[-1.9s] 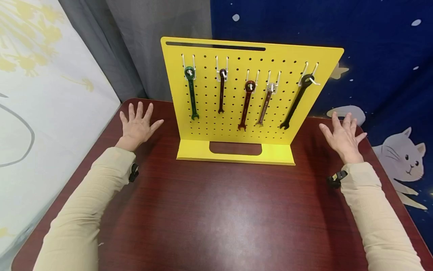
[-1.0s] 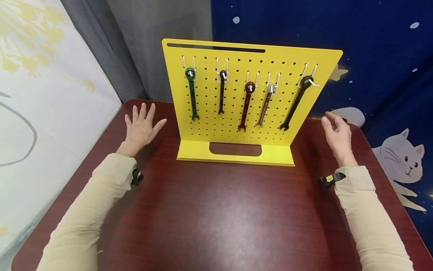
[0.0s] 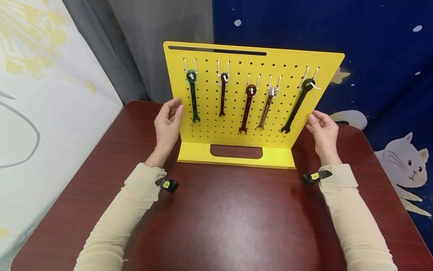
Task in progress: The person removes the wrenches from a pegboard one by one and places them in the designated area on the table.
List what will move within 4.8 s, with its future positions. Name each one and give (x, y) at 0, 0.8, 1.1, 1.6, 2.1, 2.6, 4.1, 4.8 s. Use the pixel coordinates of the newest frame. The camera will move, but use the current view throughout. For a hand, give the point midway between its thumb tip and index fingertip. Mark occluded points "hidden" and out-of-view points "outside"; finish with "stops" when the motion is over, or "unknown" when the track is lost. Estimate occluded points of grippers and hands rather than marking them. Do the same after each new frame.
green wrench: (194, 97) (195, 98) (194, 99) (195, 102) (198, 105) (201, 107) (161, 132) (154, 146)
left hand: (176, 103) (189, 96) (190, 96) (192, 98) (196, 103) (199, 105) (158, 125) (150, 139)

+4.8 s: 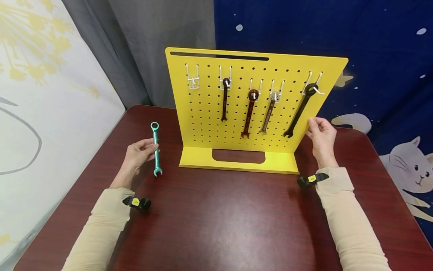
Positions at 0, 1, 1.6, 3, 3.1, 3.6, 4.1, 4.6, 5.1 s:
green wrench: (156, 150) (153, 159) (152, 161) stops
left hand: (152, 143) (149, 152) (149, 155) (148, 157) (148, 157) (146, 153) (161, 138) (188, 127) (206, 113)

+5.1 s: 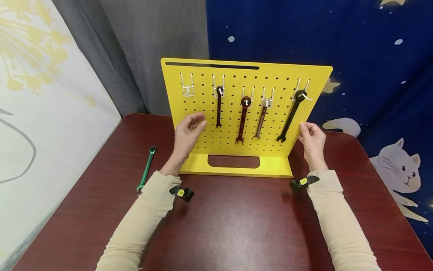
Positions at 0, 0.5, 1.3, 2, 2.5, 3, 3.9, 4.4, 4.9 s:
purple wrench: (219, 107) (219, 107) (221, 109) (223, 113) (223, 116) (216, 119) (168, 153) (150, 159) (138, 164)
left hand: (201, 119) (209, 111) (218, 109) (219, 113) (220, 115) (213, 118) (166, 149) (147, 155) (135, 159)

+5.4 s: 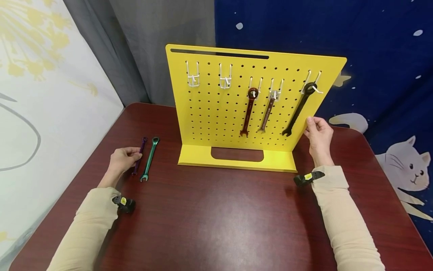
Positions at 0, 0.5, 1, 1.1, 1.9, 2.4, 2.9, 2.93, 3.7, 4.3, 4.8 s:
left hand: (136, 153) (136, 153) (134, 154) (134, 154) (133, 153) (146, 143) (172, 140) (174, 140) (216, 132) (233, 122) (240, 119)

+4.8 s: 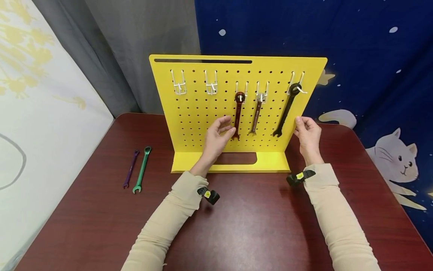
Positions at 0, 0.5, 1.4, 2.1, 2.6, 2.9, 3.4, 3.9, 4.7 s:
red wrench: (237, 116) (240, 118) (240, 123) (242, 126) (241, 129) (239, 131) (223, 138) (200, 148) (171, 160)
left hand: (230, 123) (236, 123) (237, 124) (239, 128) (239, 131) (236, 133) (219, 140) (196, 148) (168, 157)

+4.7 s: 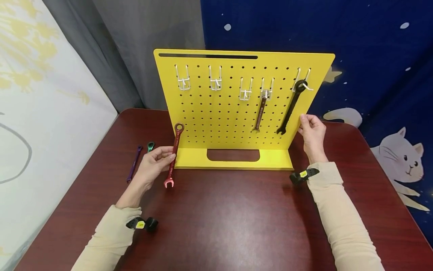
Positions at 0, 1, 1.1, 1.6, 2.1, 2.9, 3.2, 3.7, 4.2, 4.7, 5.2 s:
red wrench: (174, 156) (138, 162) (136, 163) (127, 166) (122, 167) stops
left hand: (171, 153) (136, 159) (134, 159) (125, 162) (118, 163) (116, 165) (116, 166) (115, 167) (114, 160) (136, 149) (167, 147)

